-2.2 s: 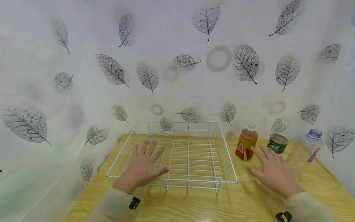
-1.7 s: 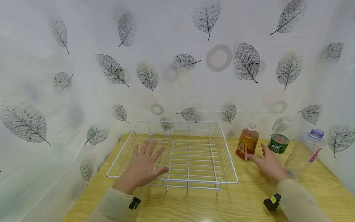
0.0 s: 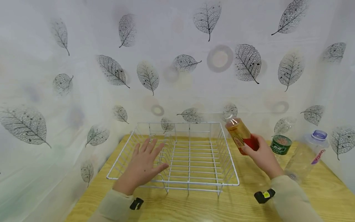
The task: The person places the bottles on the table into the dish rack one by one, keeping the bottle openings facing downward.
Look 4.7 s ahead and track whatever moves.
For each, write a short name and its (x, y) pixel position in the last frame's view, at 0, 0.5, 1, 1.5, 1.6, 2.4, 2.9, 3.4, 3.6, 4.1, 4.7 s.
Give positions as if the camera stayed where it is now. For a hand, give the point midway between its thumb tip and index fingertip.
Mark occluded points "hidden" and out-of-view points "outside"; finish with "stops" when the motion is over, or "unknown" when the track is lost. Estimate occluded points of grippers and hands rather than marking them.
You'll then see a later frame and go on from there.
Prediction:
red and gold labeled tea bottle: (240, 134) (214, 140) (196, 154) (194, 158) (195, 158) (201, 149) (203, 150) (204, 153) (206, 152) (206, 152) (210, 151)
left hand: (166, 153) (180, 147) (193, 155) (194, 159) (194, 159) (198, 154) (202, 154) (203, 156) (198, 155) (164, 150) (126, 147)
right hand: (246, 140) (224, 142) (206, 154) (203, 157) (203, 157) (212, 137) (207, 140) (205, 144) (205, 144) (206, 144) (209, 142)

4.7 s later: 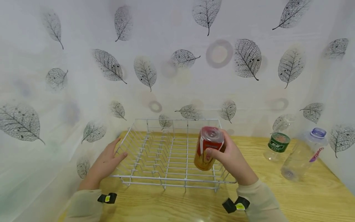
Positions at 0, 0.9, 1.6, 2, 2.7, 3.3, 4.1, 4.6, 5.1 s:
red and gold labeled tea bottle: (208, 149) (209, 140) (187, 118) (183, 124) stops
left hand: (123, 144) (117, 151) stops
right hand: (207, 140) (211, 131) (189, 107) (185, 113) (187, 111) (193, 105) (239, 104) (312, 123) (318, 152)

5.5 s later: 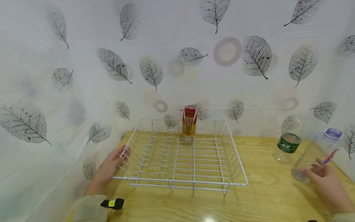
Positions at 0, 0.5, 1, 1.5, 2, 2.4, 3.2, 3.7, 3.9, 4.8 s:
clear Ganten bottle with purple neck: (316, 155) (319, 157) (327, 156) (312, 144) (255, 139) (214, 155) (201, 159) (206, 158) (210, 154) (214, 154)
left hand: (123, 152) (123, 152) (123, 151) (123, 145) (146, 141) (177, 151) (194, 158) (197, 158) (197, 156) (208, 161)
right hand: (311, 162) (309, 163) (308, 159) (292, 150) (255, 142) (226, 151) (208, 157) (213, 148) (221, 140) (212, 141)

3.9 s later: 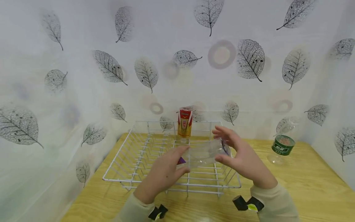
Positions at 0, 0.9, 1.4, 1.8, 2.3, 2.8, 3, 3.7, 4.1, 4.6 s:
clear Ganten bottle with purple neck: (200, 155) (204, 155) (207, 156) (209, 155) (212, 153) (213, 153) (213, 153) (218, 145) (218, 128) (206, 116)
left hand: (191, 158) (202, 163) (194, 156) (163, 146) (135, 146) (122, 148) (120, 148) (120, 151) stops
right hand: (215, 141) (205, 142) (206, 141) (209, 140) (213, 138) (214, 137) (214, 137) (221, 129) (222, 110) (209, 99)

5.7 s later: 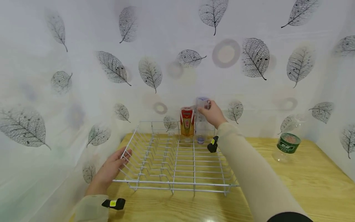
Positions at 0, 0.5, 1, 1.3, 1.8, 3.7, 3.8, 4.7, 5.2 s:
clear bottle with green label: (290, 140) (290, 140) (290, 140) (290, 140) hidden hidden (286, 140) (252, 127) (224, 140)
left hand: (125, 152) (126, 153) (125, 152) (126, 152) (126, 152) (126, 152) (126, 152) (147, 138) (185, 144)
right hand: (203, 105) (205, 106) (218, 102) (229, 102) (268, 113) unknown

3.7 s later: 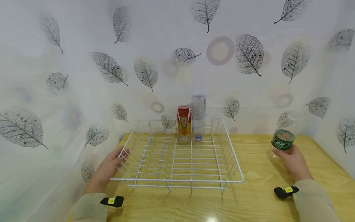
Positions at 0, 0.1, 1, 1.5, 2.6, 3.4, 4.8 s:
clear bottle with green label: hidden (283, 137) (247, 124) (219, 137) (197, 159) (197, 159) (210, 152)
left hand: (123, 151) (123, 151) (143, 137) (179, 142) (198, 160) (198, 160) (209, 156)

